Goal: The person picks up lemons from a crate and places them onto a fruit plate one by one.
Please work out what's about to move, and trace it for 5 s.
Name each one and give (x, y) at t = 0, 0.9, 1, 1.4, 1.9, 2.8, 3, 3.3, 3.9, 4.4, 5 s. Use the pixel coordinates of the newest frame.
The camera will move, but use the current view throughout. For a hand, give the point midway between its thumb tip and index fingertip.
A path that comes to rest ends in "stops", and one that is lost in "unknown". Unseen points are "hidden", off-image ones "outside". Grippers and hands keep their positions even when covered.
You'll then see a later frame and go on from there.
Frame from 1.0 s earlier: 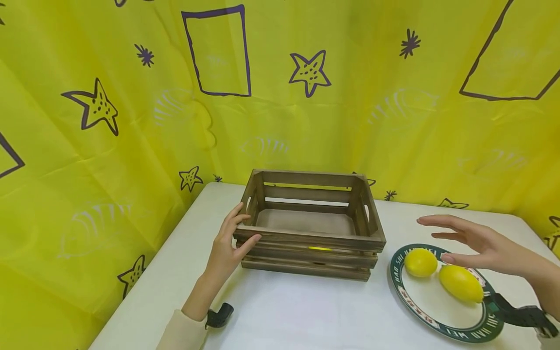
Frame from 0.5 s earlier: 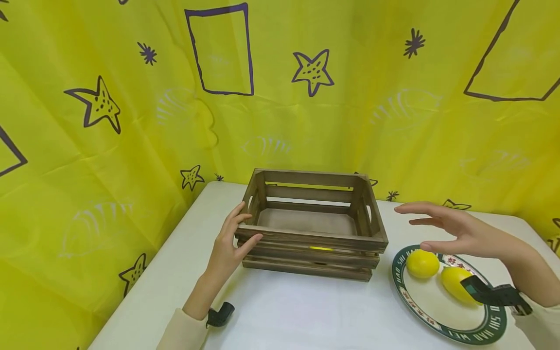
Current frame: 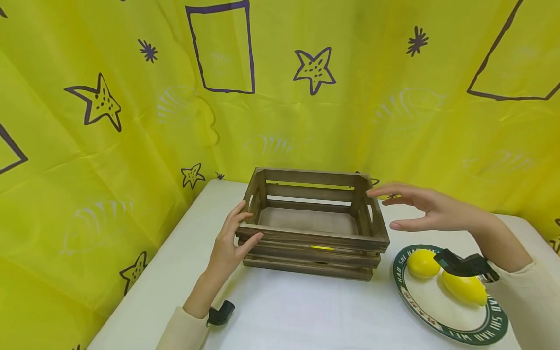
yellow lemon: (323, 248) (323, 248) (323, 248) (323, 248) (323, 248) (323, 248) (323, 248) (322, 246) (325, 242) (320, 233) (313, 227)
right hand: (388, 213) (338, 194) (334, 195) (321, 203) (317, 221) (328, 243) (327, 244) (329, 243) (330, 245) (324, 235) (318, 231)

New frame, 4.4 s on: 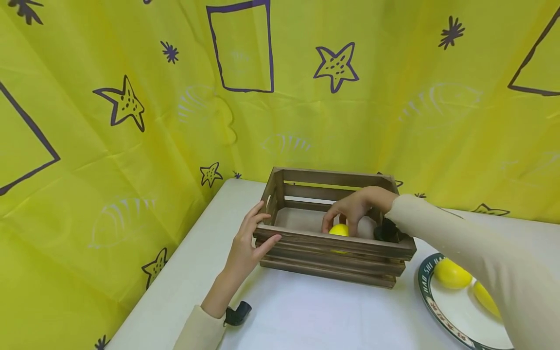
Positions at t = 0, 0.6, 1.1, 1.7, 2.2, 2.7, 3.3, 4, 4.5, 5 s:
yellow lemon: (339, 236) (332, 231) (334, 216) (348, 202) (382, 209) (426, 221) (470, 250) (488, 286) (494, 322) (492, 331)
right hand: (344, 238) (337, 234) (336, 218) (349, 204) (384, 207) (428, 222) (471, 251) (490, 289) (493, 321) (492, 330)

